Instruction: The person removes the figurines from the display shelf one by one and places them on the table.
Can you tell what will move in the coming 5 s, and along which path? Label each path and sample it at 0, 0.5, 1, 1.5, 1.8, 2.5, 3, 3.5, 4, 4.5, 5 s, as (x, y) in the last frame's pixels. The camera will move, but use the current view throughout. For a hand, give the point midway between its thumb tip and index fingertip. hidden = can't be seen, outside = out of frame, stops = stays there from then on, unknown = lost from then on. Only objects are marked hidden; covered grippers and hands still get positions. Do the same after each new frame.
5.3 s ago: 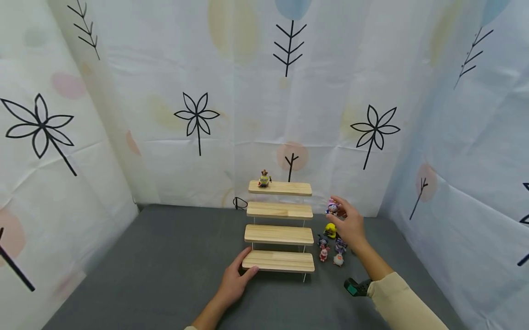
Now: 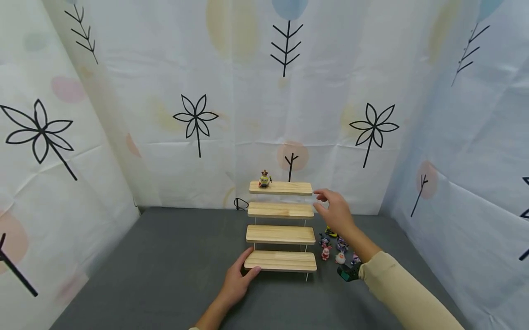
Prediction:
cream and brown figurine: (265, 180) (265, 180) (265, 180) (265, 180) (265, 181) (267, 181) (272, 182) (285, 182) (303, 184) (322, 195) (342, 209)
right hand: (313, 199) (286, 188) (267, 181) (259, 179) (258, 182) (262, 179) (266, 181) (280, 179) (301, 182) (320, 194) (341, 206)

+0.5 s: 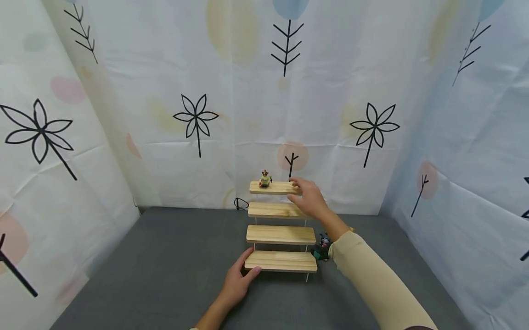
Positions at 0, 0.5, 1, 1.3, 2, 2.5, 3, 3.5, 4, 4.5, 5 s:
cream and brown figurine: (265, 180) (265, 180) (265, 180) (266, 181) (268, 181) (272, 182) (285, 182) (304, 184) (322, 195) (342, 209) (359, 220)
right hand: (287, 188) (267, 181) (259, 179) (259, 182) (263, 179) (267, 181) (281, 179) (302, 182) (321, 194) (341, 206) (359, 219)

